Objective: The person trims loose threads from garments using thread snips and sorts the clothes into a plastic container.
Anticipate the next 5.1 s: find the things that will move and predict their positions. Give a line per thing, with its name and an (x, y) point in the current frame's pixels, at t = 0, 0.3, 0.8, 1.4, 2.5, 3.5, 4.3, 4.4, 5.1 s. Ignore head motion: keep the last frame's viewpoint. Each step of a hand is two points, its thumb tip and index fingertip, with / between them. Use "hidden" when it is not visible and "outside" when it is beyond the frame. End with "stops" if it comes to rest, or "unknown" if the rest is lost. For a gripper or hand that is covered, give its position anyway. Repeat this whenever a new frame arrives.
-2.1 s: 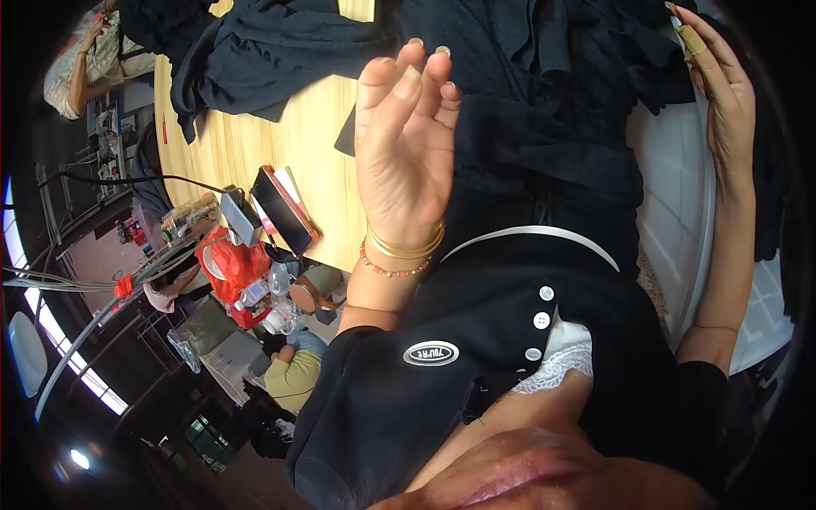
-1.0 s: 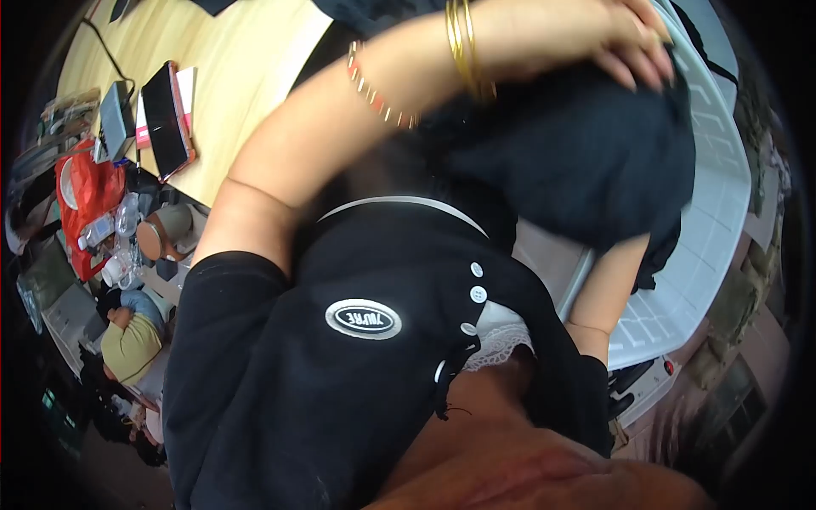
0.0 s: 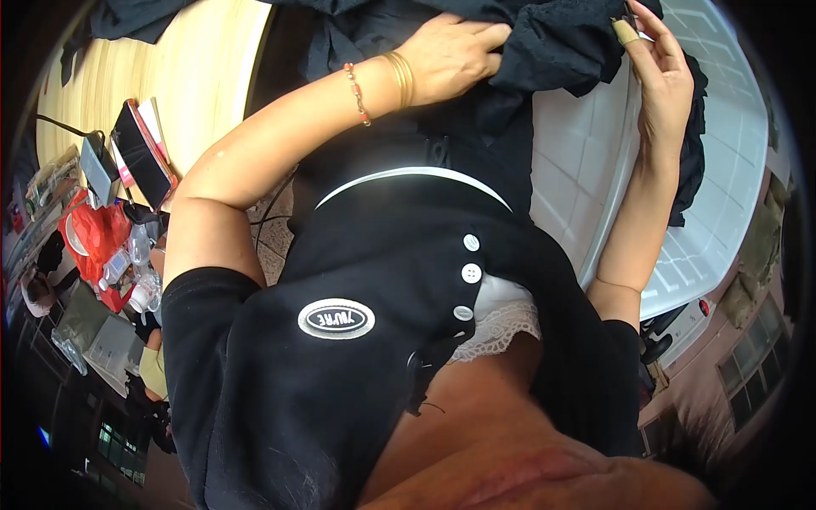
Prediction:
thread snips: (637, 28) (667, 53) (580, 56) (651, 41) (613, 35) (599, 35) (585, 44) (585, 46) (579, 54)
dark garment: (535, 51) (527, 48) (532, 6) (551, 60) (533, 22) (526, 29) (516, 46) (517, 47) (541, 56)
left hand: (480, 62)/(491, 60) outside outside (556, 20)/(560, 26) outside outside (532, 1)/outside (526, 5)/outside (532, 22)/outside
right hand: (624, 25)/(632, 4) (636, 36)/(652, 12) (544, 40)/(576, 12) (630, 52)/(605, 26) (590, 37)/(608, 1) (584, 41)/(599, 9) (566, 57)/(566, 11) (566, 58)/(565, 13) (568, 66)/(572, 22)

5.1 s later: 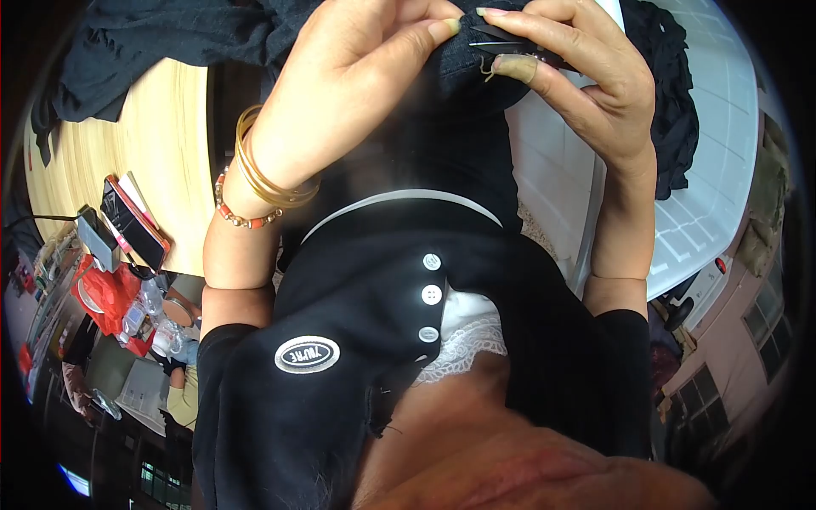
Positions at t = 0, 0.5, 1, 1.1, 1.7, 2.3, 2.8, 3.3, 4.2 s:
thread snips: (513, 47) (511, 51) (561, 36) (589, 41) (562, 8) (511, 2) outside outside outside
dark garment: (456, 70) (457, 72) (464, 62) (468, 60) (437, 38) outside (159, 24) (93, 83) (93, 83)
left hand: (444, 27)/outside (443, 32)/outside (472, 12)/outside (476, 8)/outside outside (457, 28)/(459, 11) unknown
right hand: (503, 65)/(495, 12) (506, 65)/(495, 18) (520, 51)/(511, 17) (539, 40)/(537, 19) (516, 15)/outside (522, 24)/outside (625, 6)/outside outside outside

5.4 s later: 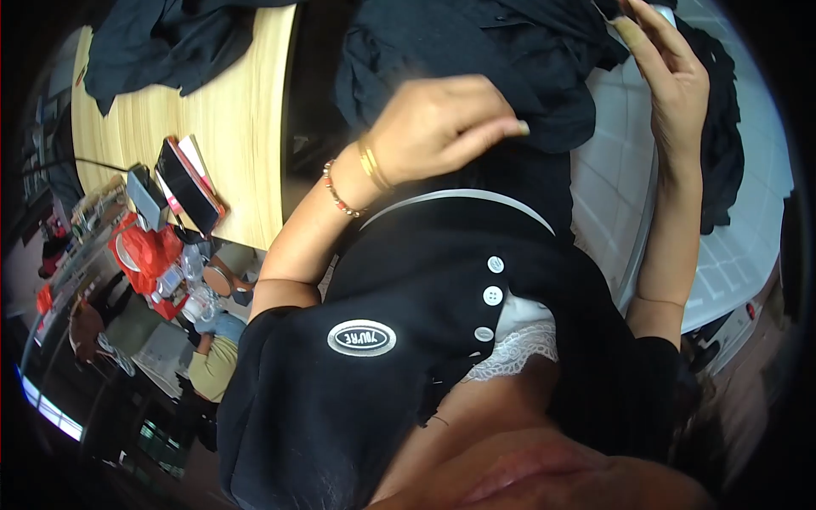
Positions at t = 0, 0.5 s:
thread snips: (625, 15) (640, 52)
dark garment: (478, 57) (525, 85)
left hand: (506, 128)/(505, 125) (529, 41)/(521, 36)
right hand: (617, 21)/outside (592, 36)/(590, 7)

